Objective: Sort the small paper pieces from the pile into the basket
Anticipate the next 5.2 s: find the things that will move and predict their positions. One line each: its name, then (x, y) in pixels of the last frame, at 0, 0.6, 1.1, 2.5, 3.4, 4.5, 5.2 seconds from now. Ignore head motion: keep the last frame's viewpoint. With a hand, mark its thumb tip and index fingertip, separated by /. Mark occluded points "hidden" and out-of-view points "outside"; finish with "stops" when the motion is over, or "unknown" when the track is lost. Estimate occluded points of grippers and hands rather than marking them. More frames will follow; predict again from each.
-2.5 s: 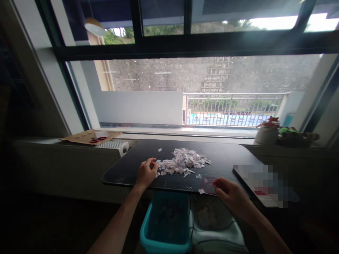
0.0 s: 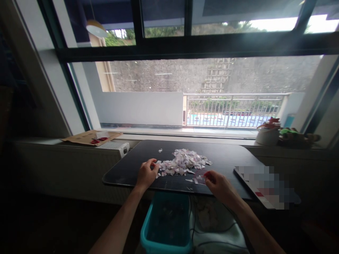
clear red protractor: (202, 178) (211, 186) (213, 186) (211, 187) (218, 176) (189, 179) (187, 183)
few white paper scraps: (197, 181) (198, 179) (198, 179) (198, 179) (198, 179) (179, 189) (173, 189)
right hand: (208, 179)/(206, 179) (219, 187)/(216, 188) (220, 189)/(217, 188) (218, 189)/(216, 191) (222, 181)/(220, 179) (197, 185)/(191, 180) (193, 188)/(187, 183)

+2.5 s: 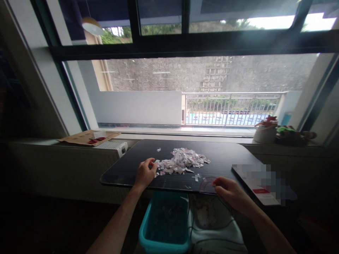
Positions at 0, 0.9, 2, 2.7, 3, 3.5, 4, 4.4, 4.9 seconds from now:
clear red protractor: (208, 185) (216, 174) (187, 177) (185, 181) (177, 187) (199, 162) (200, 163) (198, 165) (202, 164)
few white paper scraps: (197, 177) (197, 177) (176, 187) (171, 187) (169, 191) hidden hidden hidden hidden
right hand: (216, 187)/(213, 188) (220, 179)/(217, 177) (195, 183)/(189, 178) (191, 186)/(185, 181) (185, 190)/(180, 188) (204, 165)/(202, 161) (205, 165)/(201, 164) (204, 167)/(199, 166) (208, 169)/(205, 164)

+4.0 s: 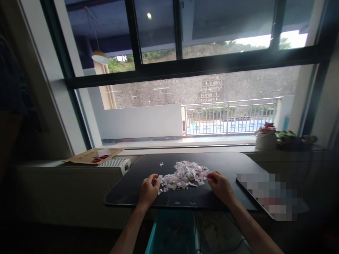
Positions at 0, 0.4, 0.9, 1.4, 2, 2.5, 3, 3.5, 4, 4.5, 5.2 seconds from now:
clear red protractor: (203, 176) (202, 178) (206, 177) (210, 179) (214, 181) (214, 182) (212, 186) (213, 183) (214, 184) (215, 182) (216, 179)
white paper scrap: hidden hidden hidden (204, 189) (204, 189) (204, 189) (206, 198) (206, 203) stops
left hand: (158, 180)/(158, 177) (159, 179)/(158, 176) (158, 179)/(158, 176) (159, 179)/(158, 176) (159, 179)/(157, 176) (159, 179)/(157, 176) (159, 179)/(157, 176) (159, 179)/(157, 175) (159, 179)/(157, 176) (166, 180)/(166, 176) (206, 192)/(205, 193)
right hand: (209, 178)/(205, 177) (208, 180)/(203, 180) (213, 181)/(209, 177) (217, 180)/(214, 176) (219, 180)/(217, 179) (220, 180)/(217, 180) (219, 181)/(216, 183) (219, 182)/(216, 182) (221, 181)/(218, 181) (221, 181)/(218, 180) (223, 179)/(219, 178)

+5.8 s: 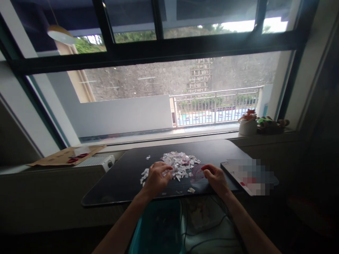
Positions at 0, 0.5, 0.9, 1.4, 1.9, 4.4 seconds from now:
clear red protractor: (199, 173) (197, 180) stops
left hand: (170, 173)/(173, 170) (139, 173)/(138, 168) (140, 175)/(139, 169) stops

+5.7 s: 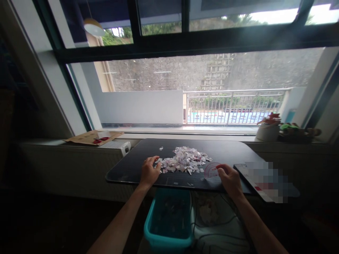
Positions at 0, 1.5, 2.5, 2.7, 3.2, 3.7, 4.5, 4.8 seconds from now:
clear red protractor: (212, 171) (197, 167) (201, 168) (193, 170) (198, 167) (188, 173) (182, 177) (181, 177)
right hand: (218, 168)/(215, 168) (205, 168)/(201, 166) (205, 168)/(203, 165) (201, 169)/(199, 166) (201, 169)/(199, 165) (196, 171)/(194, 167) (190, 178)/(187, 175) (189, 180)/(186, 177)

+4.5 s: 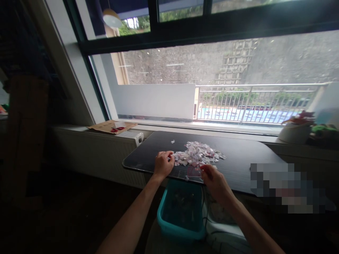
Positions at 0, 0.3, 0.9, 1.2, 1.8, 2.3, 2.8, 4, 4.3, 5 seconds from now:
clear red protractor: (194, 171) (193, 171) (224, 164) (227, 166) (224, 166) (228, 167) (227, 167) (230, 167) (230, 167) (221, 159)
left hand: (172, 157)/(174, 154) (172, 157)/(173, 154) (173, 157)/(174, 154) (173, 156)/(174, 154) (173, 156)/(174, 154) (199, 167)/(203, 163) (216, 180)/(221, 174) (216, 179)/(219, 176) (208, 174)/(212, 170) (176, 156)/(177, 152)
right hand: (203, 173)/(200, 170) (202, 175)/(198, 171) (231, 165)/(228, 163) (234, 168)/(231, 165) (231, 167)/(228, 165) (236, 169)/(233, 167) (235, 170)/(231, 167) (239, 169)/(235, 167) (239, 170)/(236, 168) (229, 162)/(225, 159)

